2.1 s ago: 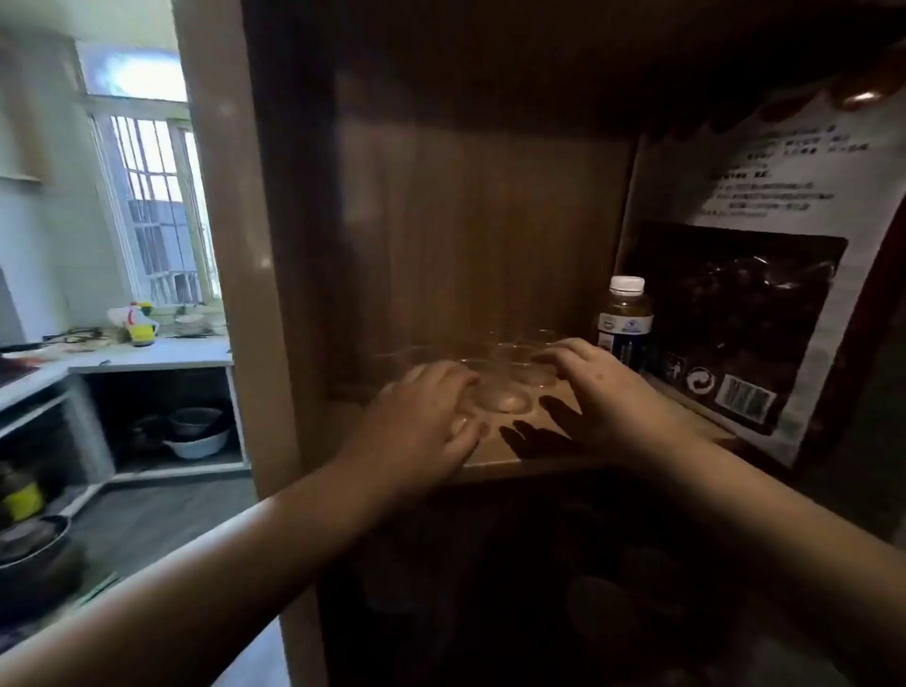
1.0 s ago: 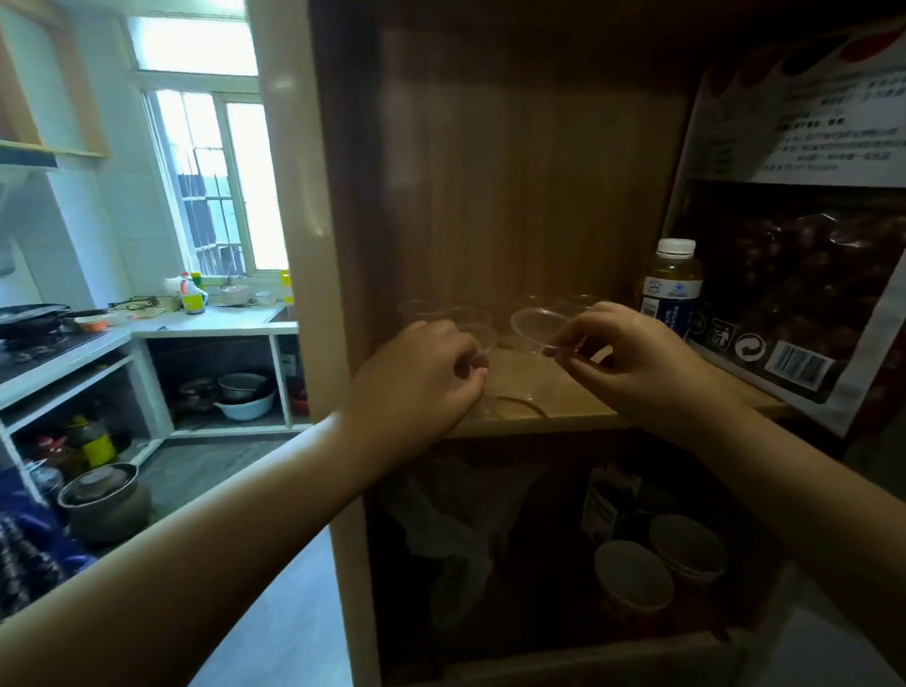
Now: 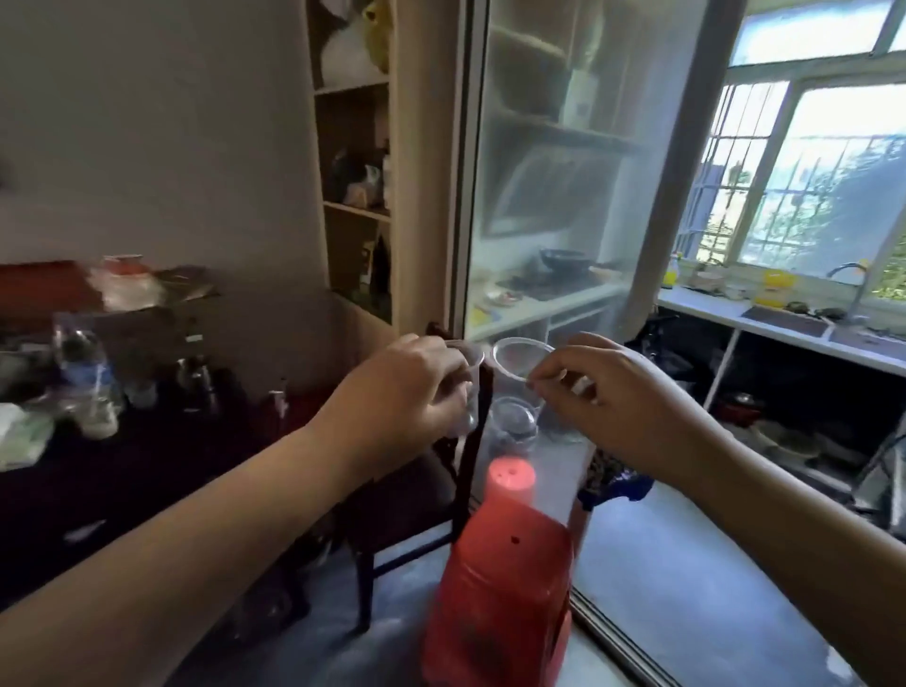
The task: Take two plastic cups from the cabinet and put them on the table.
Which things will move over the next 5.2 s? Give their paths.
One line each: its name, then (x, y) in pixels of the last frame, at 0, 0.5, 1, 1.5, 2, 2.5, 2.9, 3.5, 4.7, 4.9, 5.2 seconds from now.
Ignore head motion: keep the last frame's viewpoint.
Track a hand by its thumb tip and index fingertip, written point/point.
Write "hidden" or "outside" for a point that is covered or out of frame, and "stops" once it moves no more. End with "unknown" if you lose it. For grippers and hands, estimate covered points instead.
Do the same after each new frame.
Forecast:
clear plastic cup: (466, 380) (279, 394) (265, 310) (203, 313) (146, 338) (140, 365) (147, 388) (163, 399) hidden hidden hidden
clear plastic cup: (518, 378) (323, 394) (316, 300) (239, 303) (179, 332) (178, 355) (179, 377) (192, 392) hidden hidden hidden
left hand: (471, 382)/(469, 390) (278, 395)/(282, 403) (266, 311)/(267, 319) (202, 316)/(205, 320) (145, 339)/(151, 344) (140, 369)/(144, 370) (148, 393)/(154, 389) (172, 397)/(172, 401) (175, 317)/(181, 311) (190, 286)/(202, 277) (243, 270)/(264, 251)
right hand: (535, 385)/(529, 389) (332, 393)/(326, 393) (326, 301)/(319, 304) (248, 304)/(242, 305) (186, 338)/(177, 336) (184, 359)/(178, 359) (188, 380)/(181, 379) (196, 395)/(192, 396) (193, 312)/(202, 303) (217, 282)/(232, 270) (277, 267)/(300, 252)

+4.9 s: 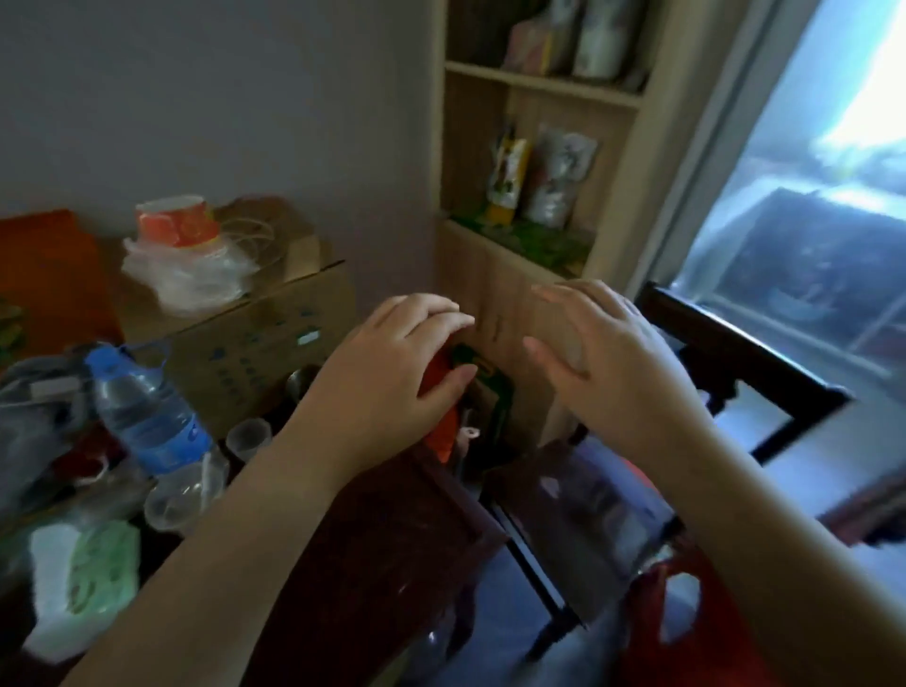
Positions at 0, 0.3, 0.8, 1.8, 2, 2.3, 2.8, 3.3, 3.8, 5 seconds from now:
left hand: (473, 363)/(470, 319) outside unknown
right hand: (527, 339)/(537, 291) outside unknown

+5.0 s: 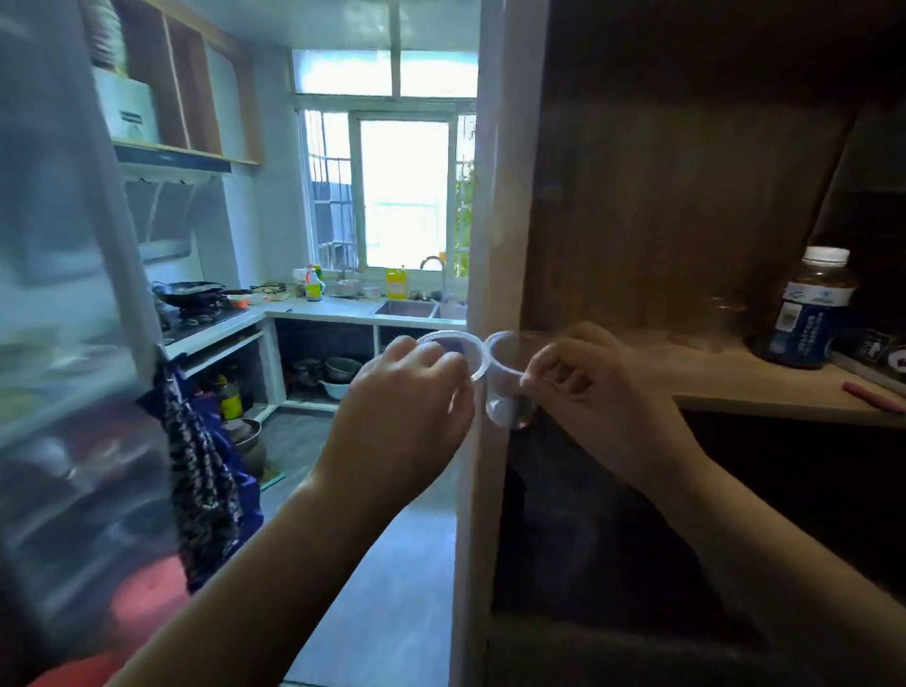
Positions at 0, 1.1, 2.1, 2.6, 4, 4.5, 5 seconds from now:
clear plastic cup: (512, 378) hidden hidden hidden outside outside hidden

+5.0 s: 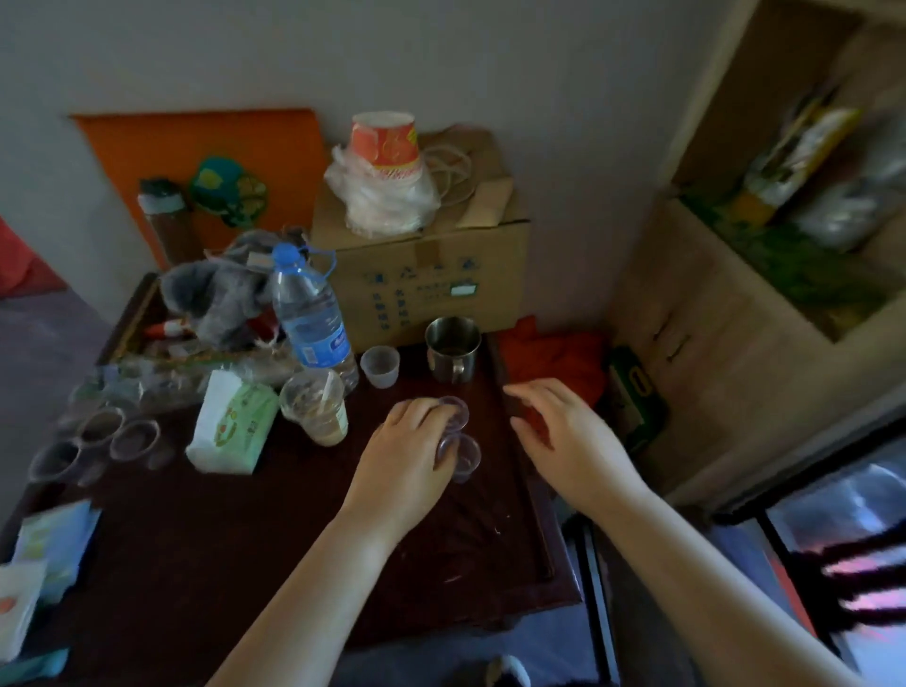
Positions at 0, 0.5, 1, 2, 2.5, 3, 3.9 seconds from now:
left hand: (453, 442)/(457, 407) outside/(860, 587) unknown
right hand: (512, 417)/(503, 384) outside unknown

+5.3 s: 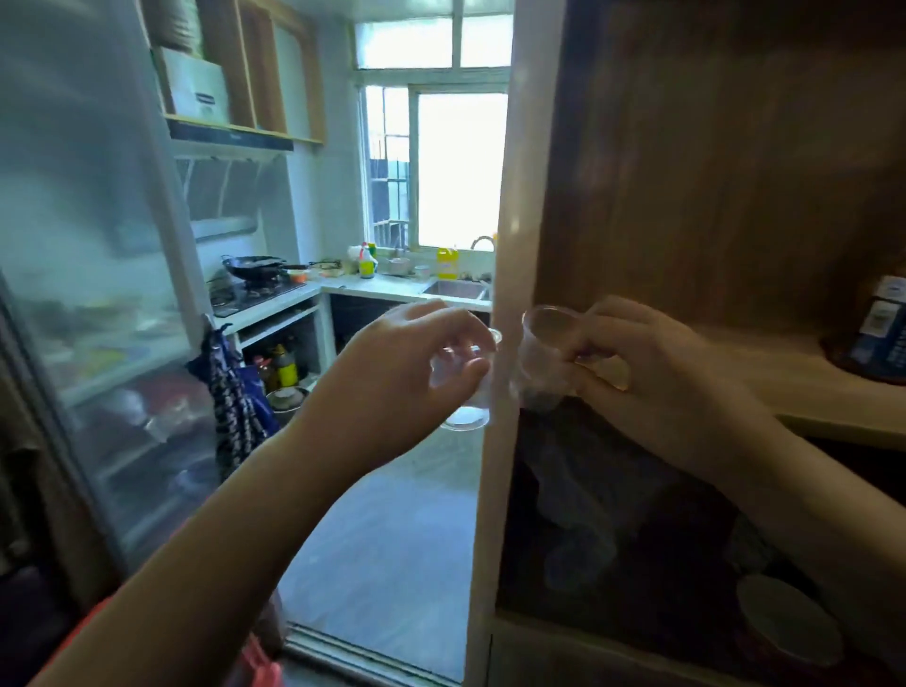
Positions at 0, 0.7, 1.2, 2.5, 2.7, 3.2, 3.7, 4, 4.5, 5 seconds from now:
clear plastic cup: (466, 378) outside hidden outside outside outside outside outside outside outside
clear plastic cup: (548, 357) outside outside outside outside outside outside outside outside outside
left hand: (486, 364)/(493, 354) outside unknown
right hand: (558, 369)/(557, 370) outside outside outside outside outside outside outside outside outside

